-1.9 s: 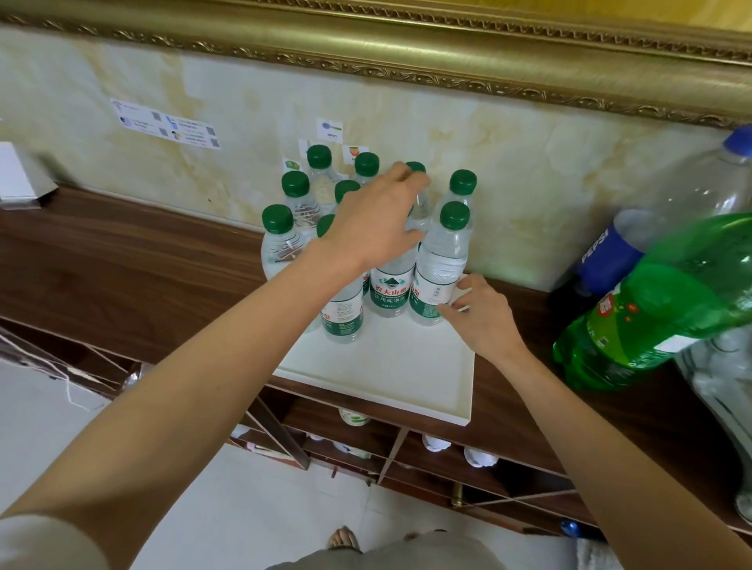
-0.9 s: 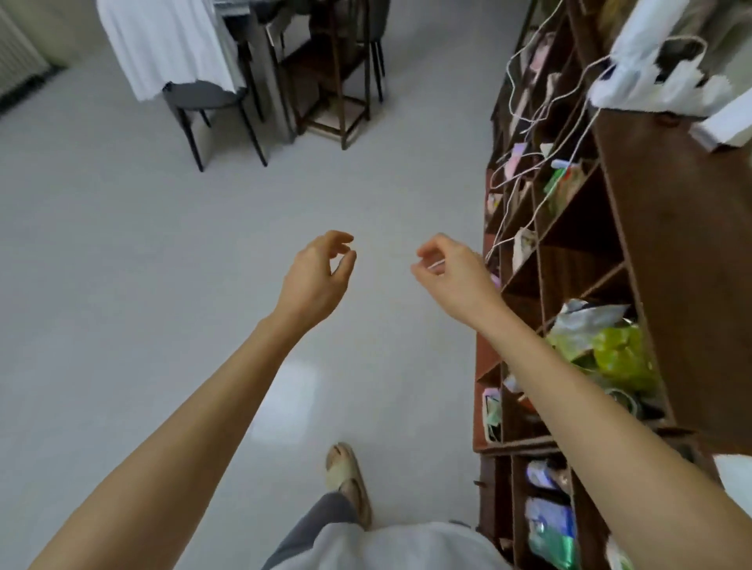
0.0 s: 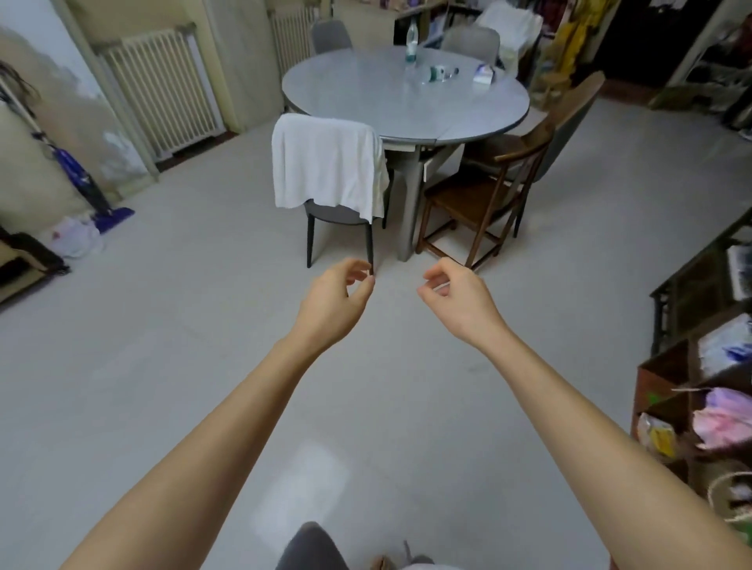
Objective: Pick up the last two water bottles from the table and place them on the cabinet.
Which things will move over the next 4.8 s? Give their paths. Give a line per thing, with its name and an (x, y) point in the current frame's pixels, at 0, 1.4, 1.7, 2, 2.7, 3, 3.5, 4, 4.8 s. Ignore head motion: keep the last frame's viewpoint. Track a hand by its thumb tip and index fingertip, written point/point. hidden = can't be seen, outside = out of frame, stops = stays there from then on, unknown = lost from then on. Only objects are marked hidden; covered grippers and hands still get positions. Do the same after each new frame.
left hand: (371, 275)/(371, 268) (617, 112)/(617, 114) (661, 89)/(661, 92) (685, 78)/(684, 81) (650, 40)/(647, 42) (622, 31)/(618, 34) (562, 26)/(556, 28) (511, 27)/(506, 31) (453, 59)/(442, 55)
right hand: (422, 284)/(424, 278) (631, 130)/(635, 130) (672, 103)/(675, 105) (695, 88)/(698, 90) (659, 45)/(659, 46) (630, 32)/(629, 34) (566, 26)/(563, 27) (512, 25)/(509, 26) (431, 42)/(419, 38)

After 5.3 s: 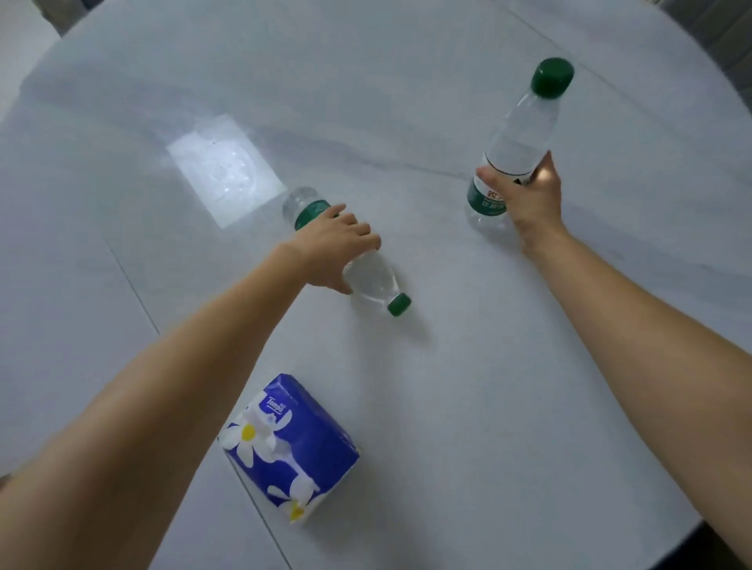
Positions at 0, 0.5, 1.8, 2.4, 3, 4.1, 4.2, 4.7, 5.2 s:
clear water bottle with green cap: (345, 248) (288, 287) hidden hidden outside outside outside outside outside
clear water bottle with green cap: (512, 150) (492, 253) hidden hidden outside outside outside outside outside
left hand: (357, 290)/(376, 247) (314, 251)/(298, 258) unknown
right hand: (478, 174)/(509, 153) (464, 267)/(468, 245) unknown

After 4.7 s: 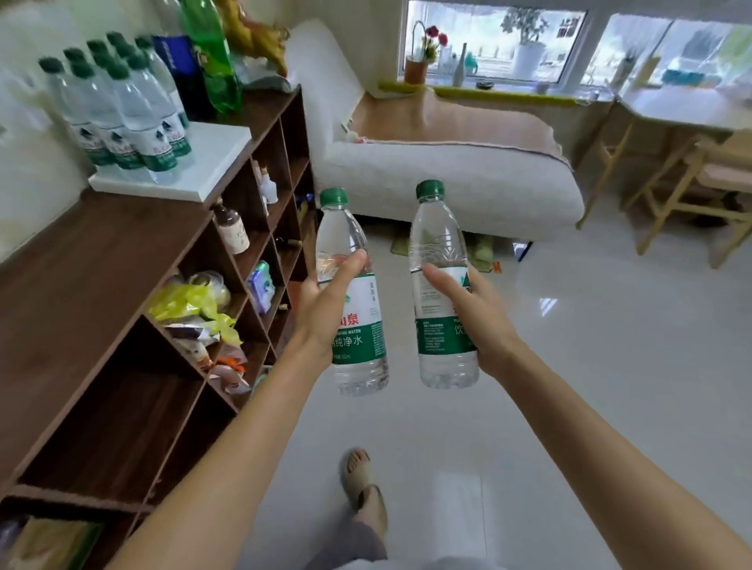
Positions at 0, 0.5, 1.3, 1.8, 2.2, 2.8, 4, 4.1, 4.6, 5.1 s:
clear water bottle with green cap: (350, 296) (299, 132) (197, 78) (180, 74) (191, 94) (182, 117) (165, 114) stops
clear water bottle with green cap: (442, 289) (358, 132) (229, 64) (200, 62) (198, 84) (195, 94) (189, 100) (183, 101) stops
left hand: (370, 256)/(367, 269) (307, 109)/(307, 124) (196, 55)/(182, 64) (182, 56)/(162, 62) (196, 84)/(171, 84) (215, 127)/(195, 132) (214, 141)/(203, 153) (221, 146)/(208, 158) stops
right hand: (424, 270)/(426, 267) (344, 118)/(348, 124) (218, 59)/(216, 57) (199, 68)/(189, 55) (209, 95)/(189, 81) (218, 110)/(192, 98) (220, 119)/(202, 111) (217, 122)/(201, 114) (211, 123)/(200, 113) (210, 123)/(197, 114)

